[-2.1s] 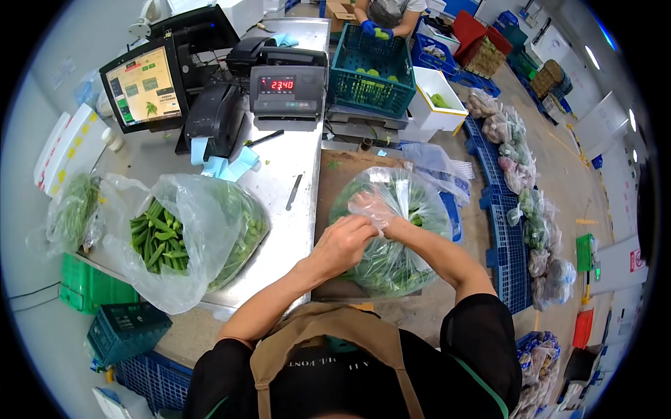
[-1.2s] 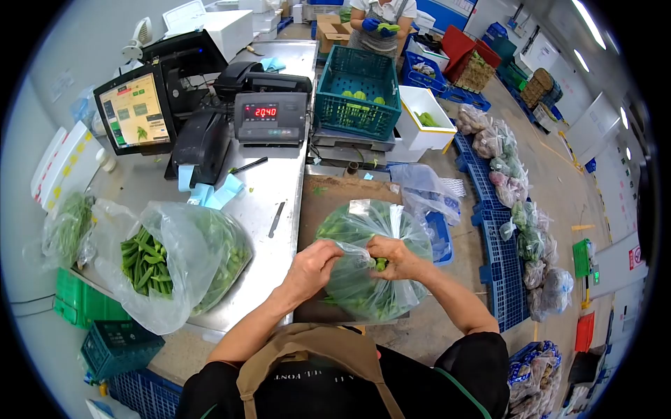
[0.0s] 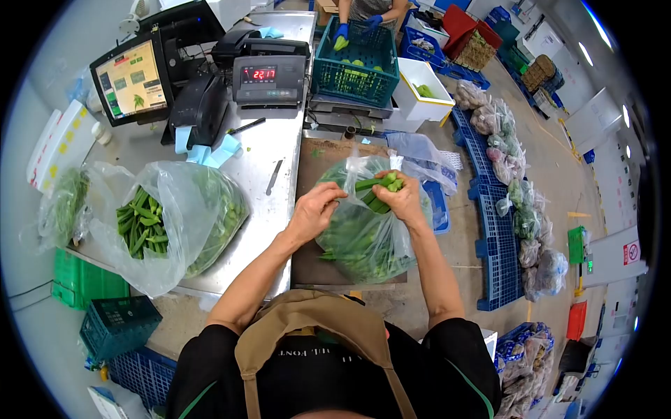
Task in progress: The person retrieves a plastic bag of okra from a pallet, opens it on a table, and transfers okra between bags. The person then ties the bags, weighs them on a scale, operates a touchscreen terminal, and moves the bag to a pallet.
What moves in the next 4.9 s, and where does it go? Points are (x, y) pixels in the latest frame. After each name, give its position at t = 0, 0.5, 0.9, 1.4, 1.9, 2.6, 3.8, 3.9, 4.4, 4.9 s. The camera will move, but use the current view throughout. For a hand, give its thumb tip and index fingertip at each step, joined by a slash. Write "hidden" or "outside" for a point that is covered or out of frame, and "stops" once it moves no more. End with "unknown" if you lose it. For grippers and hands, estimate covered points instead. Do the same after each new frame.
taped plastic bag of okra: (369, 220) (326, 232) (326, 232) (326, 232) (362, 217) (369, 214) (373, 210) (373, 208) (364, 214) (291, 252)
handful of okra: (380, 189) (407, 140) (131, 137) (129, 239) hidden hidden hidden hidden hidden hidden
handful of okra: hidden hidden hidden hidden hidden hidden (377, 204) (378, 203) (436, 170) (108, 200)
left hand: (336, 204)/(341, 196) (263, 227)/(261, 217) (110, 241)/(91, 235) (95, 245)/(87, 243) (284, 224)/(284, 214) (315, 261)/(317, 252) (352, 222)/(361, 193) (348, 216)/(354, 191) (326, 216)/(328, 201) (240, 248)/(241, 238)
right hand: (375, 188)/(378, 180) (410, 121)/(411, 113) (119, 112)/(126, 90) (156, 255)/(132, 239) (403, 203)/(393, 199) (356, 216)/(341, 198) (371, 218)/(370, 198) (379, 215)/(379, 194) (444, 192)/(442, 168) (119, 218)/(110, 183)

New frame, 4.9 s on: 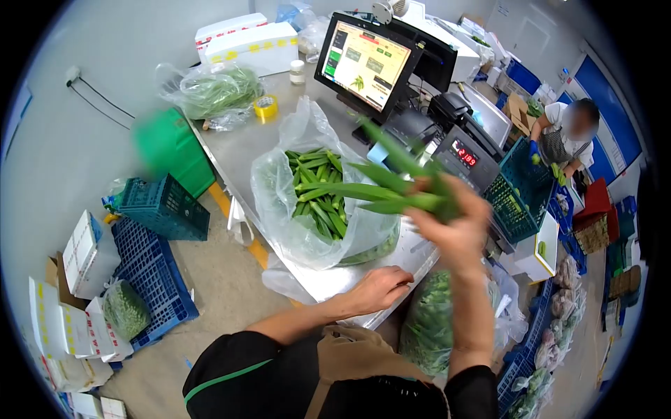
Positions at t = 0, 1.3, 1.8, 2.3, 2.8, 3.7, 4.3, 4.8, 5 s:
taped plastic bag of okra: (440, 319) (459, 322) (459, 321) (463, 321) (462, 323) (471, 321) stops
handful of okra: hidden hidden hidden hidden hidden (477, 322) (472, 320) (462, 316) (460, 315)
left hand: (407, 289)/(410, 282) (418, 336)/(412, 331) (436, 335)/(427, 337) (460, 329)/(471, 326) (459, 312)/(464, 316) (457, 307)/(462, 307) (469, 312)/(471, 300) (463, 296)/(466, 293) (461, 293)/(464, 292)
right hand: (407, 213)/(417, 178) (466, 325)/(470, 320) (443, 341)/(453, 300) (435, 327)/(443, 307) (446, 319)/(448, 309) (470, 333)/(475, 316) (465, 330)/(474, 314) (459, 325)/(467, 312) (457, 324)/(463, 309)

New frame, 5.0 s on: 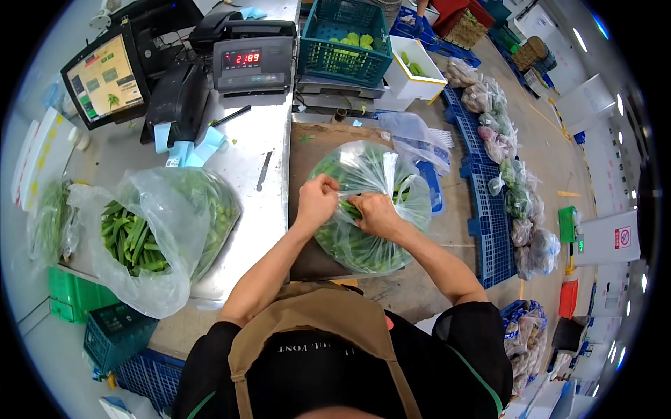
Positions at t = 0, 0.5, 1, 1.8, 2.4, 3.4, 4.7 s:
taped plastic bag of okra: (369, 207) (366, 209) (360, 215) (319, 238) (319, 238) (363, 207) (369, 208)
open plastic bag of okra: (160, 237) (160, 237) (160, 237) (160, 237) (129, 238) (155, 230) (155, 230)
handful of okra: (352, 209) (354, 211) (368, 192) (182, 154) (110, 244) hidden hidden
yellow and white label: (351, 155) (351, 155) (351, 155) (351, 155) (351, 155) (351, 155) (356, 174)
left hand: (330, 193)/(333, 188) (325, 197)/(333, 194) (332, 201)/(337, 198) (105, 252)/(87, 246) (61, 275)/(62, 266) (258, 237)/(258, 230) (283, 244)/(284, 237)
right hand: (357, 220)/(350, 202) (359, 222)/(353, 203) (360, 199)/(365, 190) (164, 158)/(172, 105) (129, 260)/(112, 246) (333, 194)/(325, 167) (352, 204)/(341, 189)

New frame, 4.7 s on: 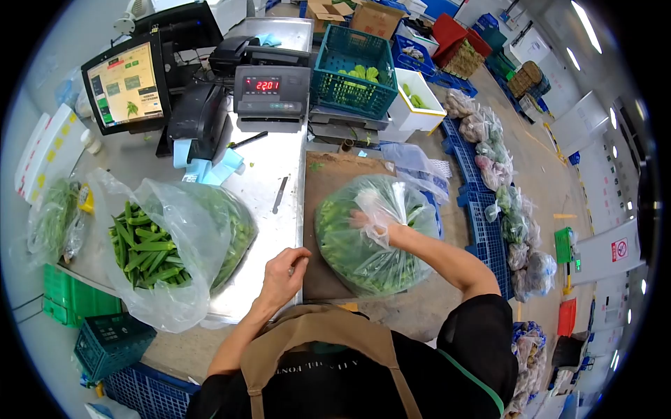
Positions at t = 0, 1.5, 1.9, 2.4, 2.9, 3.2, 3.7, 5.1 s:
handful of okra: hidden (172, 279) (151, 262) hidden hidden hidden hidden hidden
yellow and white label: (368, 200) (128, 258) (255, 279) (362, 282) (486, 329) (482, 240) hidden hidden
left hand: (305, 261)/(306, 254) (143, 257)/(163, 237) (132, 241)/(128, 240) (178, 225)/(158, 210) (379, 265)/(385, 254) (391, 262)/(396, 252) (372, 248)/(378, 244) (371, 241)/(382, 234)
right hand: (363, 228)/(353, 215) (201, 304)/(176, 302) (164, 257)/(143, 253) (354, 275)/(356, 268) (479, 338)/(481, 336) (487, 241)/(497, 239) (371, 233)/(367, 217) (379, 221)/(374, 214)

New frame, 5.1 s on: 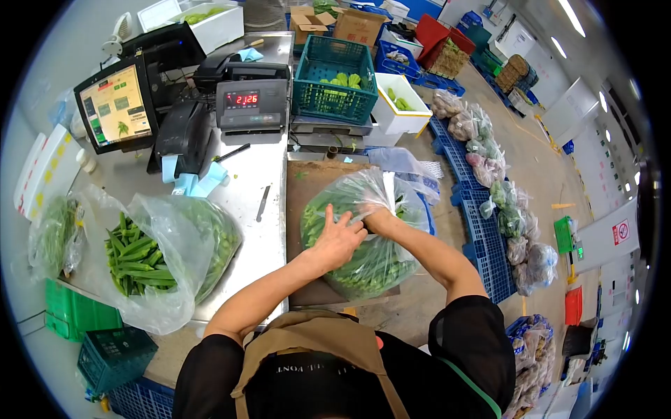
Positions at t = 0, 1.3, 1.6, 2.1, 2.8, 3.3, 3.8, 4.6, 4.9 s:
taped plastic bag of okra: (364, 233) (342, 243) (342, 243) (342, 243) (352, 236) (355, 234) (361, 234) (365, 231) (359, 232)
handful of okra: hidden (364, 175) (203, 182) (123, 256) hidden hidden hidden hidden hidden
left hand: (349, 242)/(360, 233) (162, 256)/(156, 247) (105, 265)/(71, 262) (63, 270)/(71, 274) (89, 266)/(82, 260) (127, 269)/(126, 264) (177, 256)/(177, 252) (341, 241)/(346, 234) (325, 238)/(334, 235)
right hand: (361, 222)/(357, 216) (375, 166)/(369, 155) (203, 157)/(203, 139) (141, 277)/(123, 270) (362, 234)/(357, 223) (349, 230)/(333, 205) (344, 218)/(333, 209) (359, 234)/(358, 225) (345, 234)/(344, 223)

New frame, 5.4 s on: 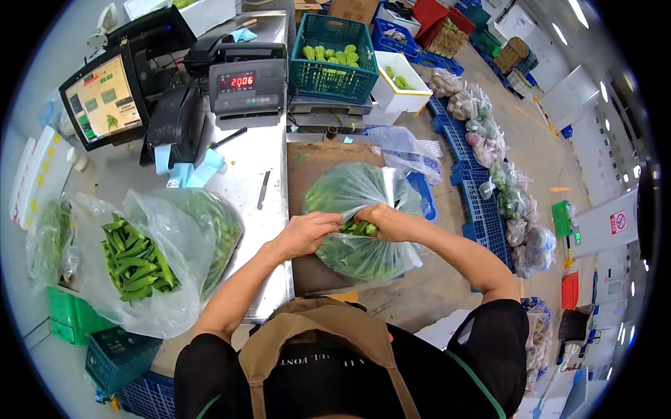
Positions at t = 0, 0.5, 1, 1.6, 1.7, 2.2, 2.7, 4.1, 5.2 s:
taped plastic bag of okra: (363, 222) (353, 251) (338, 241) (360, 227) (360, 226) (356, 222) (360, 220) (352, 239) (355, 229)
handful of okra: (360, 227) (371, 177) (132, 277) hidden hidden hidden hidden hidden hidden
handful of okra: hidden hidden hidden hidden hidden hidden hidden (384, 189) (138, 266)
left hand: (326, 234)/(334, 230) (336, 244)/(349, 235) (322, 247)/(328, 228) (343, 237)/(348, 233) (344, 239)/(350, 235) (340, 236)/(344, 231) (342, 234)/(345, 228) (385, 214)/(367, 171) (224, 223)/(210, 203)
right hand: (373, 233)/(358, 222) (372, 189)/(375, 155) (151, 279)/(130, 264) (357, 221)/(353, 211) (350, 228)/(342, 216) (350, 223)/(340, 209) (351, 214)/(346, 204) (381, 201)/(371, 182) (371, 190)/(362, 188)

